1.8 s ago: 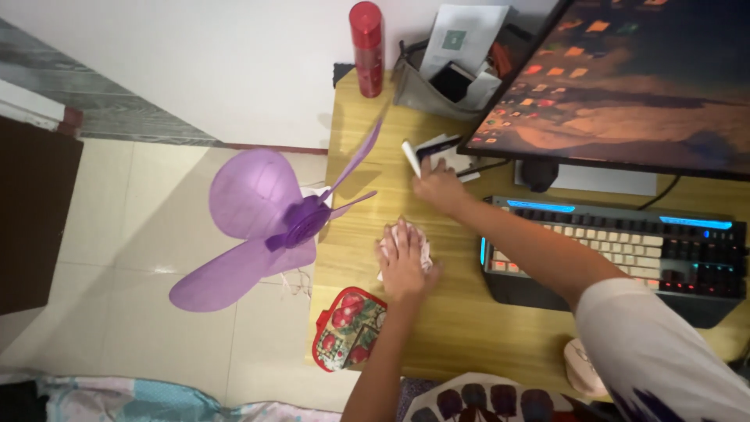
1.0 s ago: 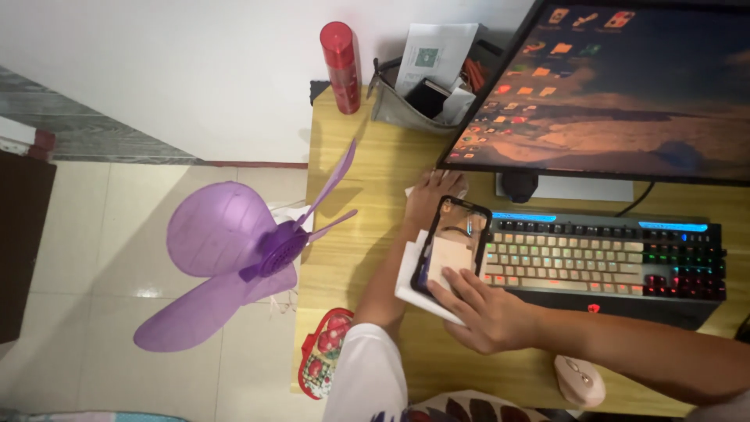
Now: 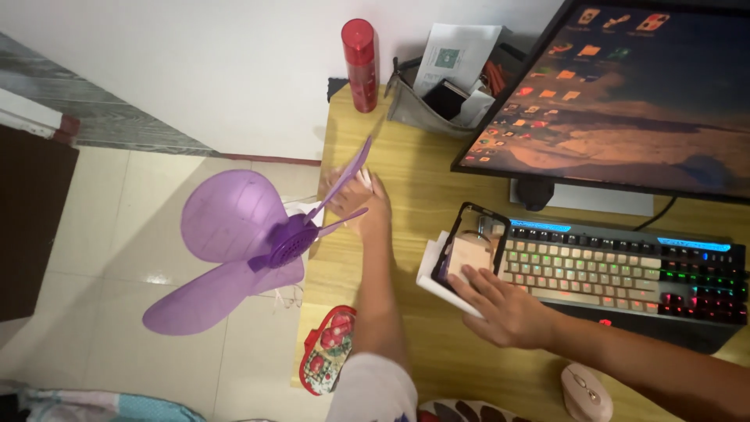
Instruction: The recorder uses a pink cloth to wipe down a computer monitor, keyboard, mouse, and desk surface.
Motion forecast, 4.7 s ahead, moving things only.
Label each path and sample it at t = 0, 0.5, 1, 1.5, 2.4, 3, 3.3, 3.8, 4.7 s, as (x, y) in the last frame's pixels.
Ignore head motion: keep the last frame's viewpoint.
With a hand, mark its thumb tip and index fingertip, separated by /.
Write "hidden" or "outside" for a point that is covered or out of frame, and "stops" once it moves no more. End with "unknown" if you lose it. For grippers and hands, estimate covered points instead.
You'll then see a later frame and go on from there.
pink cloth: (355, 184) (365, 233) (381, 217) (350, 139) (412, 270) (387, 232) (344, 223) (365, 315) (362, 351)
stack of phone cases and white paper: (468, 254) (427, 215) (443, 182) (450, 171) (435, 182) stops
red patterned pot holder: (329, 349) (329, 349) (329, 349) (329, 349) (337, 352) (369, 359) (449, 281) (385, 158) (352, 172)
left hand: (372, 175)/(341, 171) (393, 236)/(364, 214) (406, 227)/(391, 194) (372, 144)/(344, 130) (432, 284)/(417, 260) (408, 236)/(392, 215) (365, 217)/(347, 205) (385, 326)/(375, 300) (385, 360)/(365, 332)
right hand: (473, 315)/(478, 306) (411, 257)/(401, 238) (408, 198)/(410, 184) (414, 182)/(411, 166) (349, 342)/(338, 310) (414, 365)/(421, 362) (483, 295)/(503, 298) (402, 154)/(412, 143) (466, 301)/(475, 285)

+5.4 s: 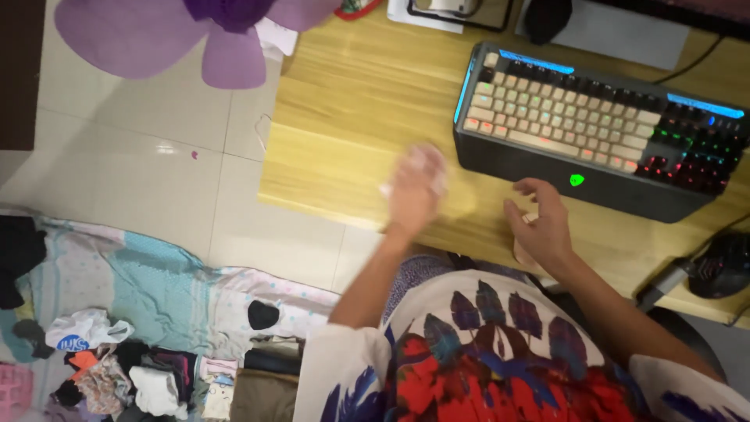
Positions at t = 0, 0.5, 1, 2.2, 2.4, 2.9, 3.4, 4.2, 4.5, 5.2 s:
pink cloth: (418, 172) (320, 167) (426, 205) (404, 197) (533, 229) (650, 280) (446, 208) (557, 219) (450, 198) (649, 270)
pink mouse: (526, 240) (537, 238) (534, 229) (428, 88) stops
black gaming mouse: (721, 265) (721, 265) (721, 265) (721, 265) (721, 265) (721, 265) (721, 265) (721, 265) (721, 265) (739, 273)
left hand: (432, 187)/(428, 155) (341, 177)/(328, 149) (444, 222)/(450, 206) (441, 213)/(437, 193) (532, 254)/(553, 246) (649, 300)/(674, 296) (459, 208)/(454, 188) (565, 236)/(578, 226) (458, 203)/(461, 182) (636, 290)/(681, 281)
right hand: (508, 204)/(521, 185) (511, 250)/(545, 201) (508, 239)/(552, 187) (439, 167)/(460, 134) (519, 252)/(533, 234) (638, 322)/(655, 317) (634, 301)/(646, 298) (629, 255)/(661, 239) (626, 259)/(654, 241) (718, 281)/outside

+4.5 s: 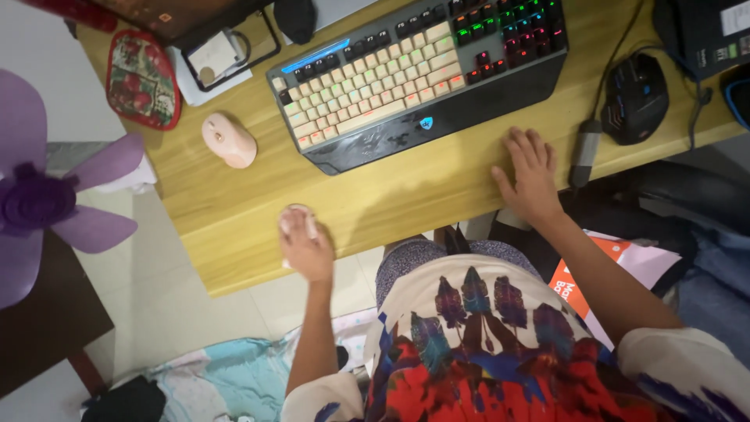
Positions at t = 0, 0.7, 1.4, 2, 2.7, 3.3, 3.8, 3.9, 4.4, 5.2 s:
pink cloth: (298, 226) (530, 164) (588, 106) (470, 178) (461, 158) (569, 136) outside outside outside (584, 94)
gray adapter with black cable: (585, 152) (585, 152) (596, 158) (603, 152) (522, 123) (626, 133) (720, 163) (713, 168) (687, 154) (638, 132)
black gaming mouse: (634, 98) (655, 95) (675, 107) stops
left hand: (311, 223)/(295, 209) (535, 188)/(562, 156) (596, 134)/(617, 91) (483, 189)/(490, 171) (462, 171)/(474, 146) (576, 155)/(604, 145) outside outside outside (576, 122)/(603, 77)
right hand: (496, 170)/(507, 139) (616, 126)/(711, 90) (601, 169)/(622, 176) (611, 165)/(642, 164) (536, 143)/(534, 149) (637, 156)/(675, 152) (746, 177)/outside outside (724, 166)/outside (661, 153)/(702, 159)

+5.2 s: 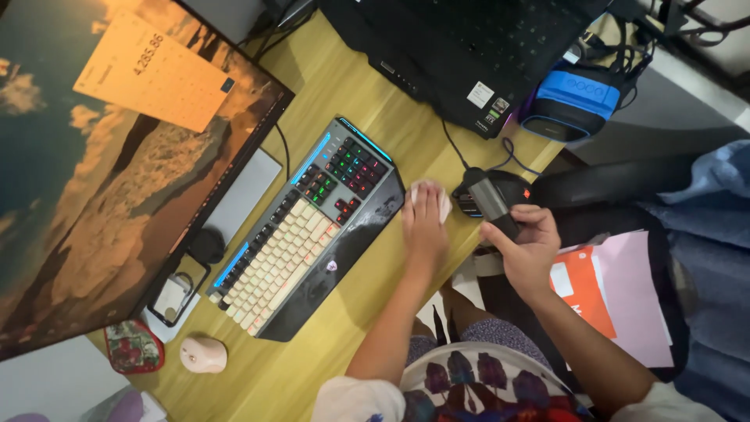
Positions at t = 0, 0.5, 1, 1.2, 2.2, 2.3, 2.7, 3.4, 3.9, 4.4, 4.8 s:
pink cloth: (429, 200) (364, 268) (412, 184) (419, 213) hidden hidden (350, 305) (469, 175) (538, 156) (453, 187) (467, 174)
gray adapter with black cable: (489, 199) (454, 208) (469, 217) (466, 216) (366, 119) (373, 120) (377, 131) stops
black gaming mouse: (498, 191) (498, 191) (498, 191) (498, 191) (498, 191) (498, 191) (498, 191) (563, 218) (579, 229) (550, 234) (560, 233)
left hand: (437, 218)/(432, 186) (366, 285)/(370, 261) (424, 197)/(425, 172) (424, 228)/(435, 204) unknown
right hand: (490, 226)/(516, 220) (454, 238)/(477, 227) (463, 246)/(488, 241) (459, 245)/(483, 240) (363, 137)/(381, 130) (369, 139)/(388, 132) (428, 215)/(439, 174) (531, 234)/(569, 202) (550, 244)/(587, 209) (527, 250)/(558, 212) (534, 248)/(570, 213)

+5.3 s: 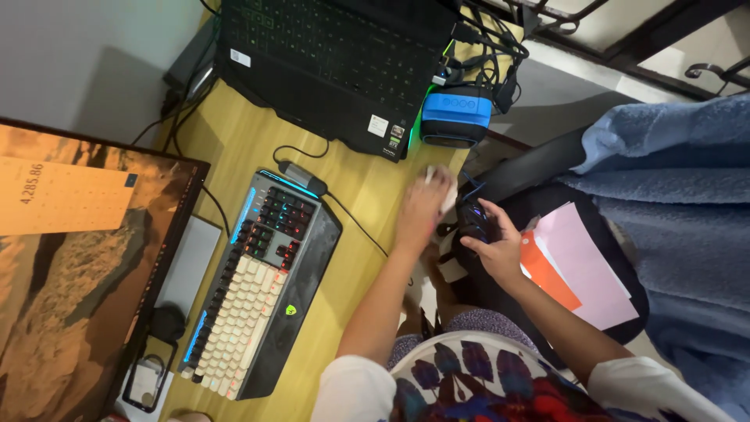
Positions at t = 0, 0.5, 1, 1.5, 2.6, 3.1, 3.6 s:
pink cloth: (438, 186) (425, 279) (381, 311) (351, 325) (343, 339) (339, 343) (354, 290)
black gaming mouse: (475, 220) (433, 207) (375, 228) (382, 226) (383, 219) stops
left hand: (440, 208)/(446, 176) (427, 290)/(430, 267) (369, 309)/(381, 298) (336, 327)/(350, 314) (322, 346)/(332, 326) (323, 339)/(332, 323) (357, 288)/(336, 278)
right hand: (460, 239)/(479, 200) (422, 222)/(444, 188) (376, 243)/(387, 207) (387, 241)/(404, 200) (400, 263)/(409, 232) (403, 265)/(408, 261) (415, 302)/(417, 289)

